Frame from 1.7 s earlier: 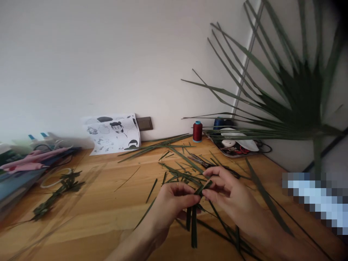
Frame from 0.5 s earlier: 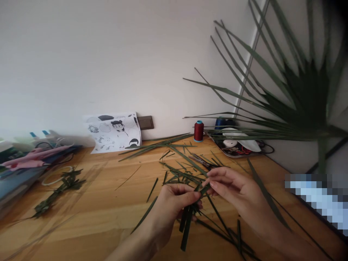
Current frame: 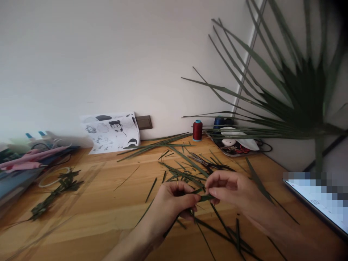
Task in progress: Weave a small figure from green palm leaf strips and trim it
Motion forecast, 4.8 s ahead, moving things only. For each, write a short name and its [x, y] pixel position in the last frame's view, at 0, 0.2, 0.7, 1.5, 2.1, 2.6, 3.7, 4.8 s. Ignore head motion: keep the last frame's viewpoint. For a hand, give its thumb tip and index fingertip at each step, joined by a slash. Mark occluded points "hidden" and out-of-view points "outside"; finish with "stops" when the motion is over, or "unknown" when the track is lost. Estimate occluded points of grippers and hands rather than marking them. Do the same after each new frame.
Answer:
woven green palm leaf figure: [196, 200] [197, 200] [193, 201] [196, 201] [195, 203] [198, 210] [198, 193] [198, 190]
left hand: [202, 196]/[197, 198] [203, 199]/[196, 195] [204, 206]/[202, 190] [201, 202]/[201, 203] [200, 209]/[195, 202] [204, 215]/[203, 219] [198, 194]/[199, 188] [198, 192]/[194, 179]
right hand: [210, 188]/[208, 189] [210, 192]/[207, 187] [205, 184]/[206, 182] [214, 186]/[207, 183] [211, 204]/[202, 200] [212, 197]/[210, 204] [205, 194]/[202, 200] [198, 193]/[195, 199]

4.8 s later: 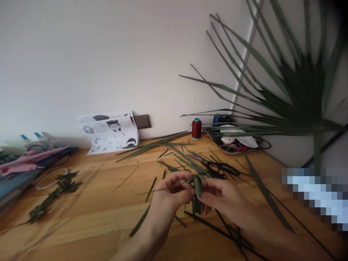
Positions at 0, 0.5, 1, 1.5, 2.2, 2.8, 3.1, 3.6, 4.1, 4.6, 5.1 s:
woven green palm leaf figure: [198, 188] [195, 184] [198, 190] [197, 197] [198, 201] [194, 198] [196, 197] [194, 196] [195, 194] [198, 194] [202, 195]
left hand: [198, 191]/[194, 178] [163, 158]/[168, 164] [198, 194]/[197, 181] [198, 200]/[198, 189] [203, 198]/[198, 196] [199, 187]/[195, 190] [205, 195]/[197, 188] [197, 188]/[194, 191] [196, 187]/[194, 190] [198, 184]/[197, 189] [200, 189]/[199, 191]
right hand: [198, 192]/[195, 197] [208, 186]/[209, 196] [204, 184]/[205, 193] [202, 185]/[208, 195] [202, 189]/[210, 200] [201, 193]/[202, 197] [204, 187]/[208, 199] [203, 191]/[200, 197] [204, 184]/[205, 192] [205, 190]/[204, 199] [205, 188]/[206, 193]

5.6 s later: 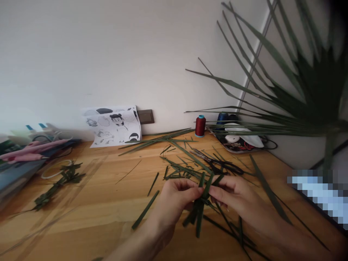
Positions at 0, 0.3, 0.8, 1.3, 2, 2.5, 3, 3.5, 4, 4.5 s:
woven green palm leaf figure: [203, 198] [206, 191] [200, 196] [203, 203] [205, 201] [201, 193] [205, 195] [204, 193] stops
left hand: [203, 187]/[202, 194] [211, 193]/[205, 191] [201, 190]/[200, 192] [210, 199]/[207, 199] [203, 195]/[208, 197] [201, 187]/[206, 191] [206, 189]/[209, 186] [203, 187]/[205, 189] [203, 188]/[205, 192] [202, 187]/[203, 189]
right hand: [206, 187]/[208, 198] [209, 185]/[204, 189] [209, 190]/[207, 196] [209, 182]/[221, 200] [212, 181]/[212, 194] [217, 184]/[213, 185] [211, 182]/[210, 187] [212, 188]/[210, 192] [211, 189]/[206, 190] [209, 190]/[206, 191]

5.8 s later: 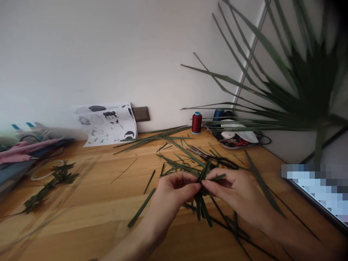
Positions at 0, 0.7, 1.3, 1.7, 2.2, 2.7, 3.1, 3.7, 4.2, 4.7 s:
woven green palm leaf figure: [201, 189] [199, 183] [199, 178] [198, 178] [195, 177] [198, 179] [199, 182] [198, 183] [200, 184] [196, 186]
left hand: [200, 185]/[199, 184] [196, 180]/[206, 190] [198, 183]/[200, 192] [196, 180]/[195, 189] [192, 177]/[190, 187] [194, 177]/[191, 188] [198, 182]/[196, 185] [195, 181]/[195, 187] [196, 177]/[192, 191] [200, 189]/[196, 181]
right hand: [204, 181]/[204, 188] [212, 178]/[210, 182] [208, 177]/[204, 177] [209, 178]/[213, 175] [207, 182]/[205, 180] [203, 187]/[204, 181] [204, 184]/[202, 185] [202, 187]/[202, 188] [206, 182]/[205, 190] [203, 182]/[201, 182]

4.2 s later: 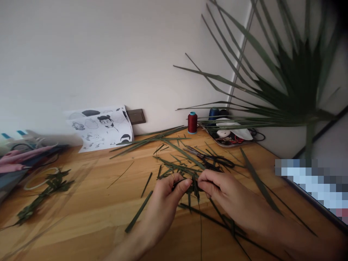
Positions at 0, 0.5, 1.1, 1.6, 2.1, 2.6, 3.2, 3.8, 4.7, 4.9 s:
woven green palm leaf figure: [195, 184] [191, 187] [191, 192] [191, 191] [191, 191] [191, 190] [195, 194] [195, 196] [154, 170] [158, 170]
left hand: [191, 178]/[187, 192] [194, 190]/[191, 181] [198, 192]/[197, 190] [195, 187]/[194, 191] [195, 185]/[193, 191] [194, 182]/[192, 190] [201, 194]/[201, 193] [199, 193]/[199, 196] [161, 164]/[159, 164] [164, 166]/[163, 165]
right hand: [201, 182]/[201, 191] [198, 182]/[195, 182] [197, 182]/[198, 191] [195, 182]/[193, 185] [196, 184]/[194, 186] [199, 184]/[198, 188] [197, 180]/[205, 193] [197, 174]/[202, 190] [203, 149]/[201, 150] [220, 144]/[218, 146]

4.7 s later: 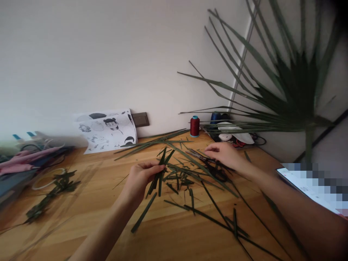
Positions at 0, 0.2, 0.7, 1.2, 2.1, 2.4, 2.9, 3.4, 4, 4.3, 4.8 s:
woven green palm leaf figure: [160, 172] [163, 172] [173, 168] [178, 170] [183, 175] [183, 174] [185, 175] [185, 174] [185, 173] [185, 172] [185, 175]
black-handled scissors: [209, 163] [209, 163] [209, 159] [209, 157] [212, 153] stops
left hand: [166, 166]/[165, 166] [169, 168]/[168, 167] [178, 164]/[177, 165] [184, 167]/[182, 167] [186, 168]/[184, 168] [186, 169]/[184, 167] [187, 170]/[185, 167] [187, 171]/[184, 168] [187, 172]/[185, 169] [189, 173]/[185, 170] [185, 169]/[184, 169]
right hand: [206, 152]/[204, 153] [222, 148]/[220, 149] [214, 169]/[208, 162] [209, 162]/[210, 160] [192, 169]/[187, 173] [192, 168]/[187, 171] [193, 170]/[185, 172] [194, 171]/[183, 169] [194, 171]/[183, 169] [193, 172]/[186, 174] [193, 171]/[191, 176]

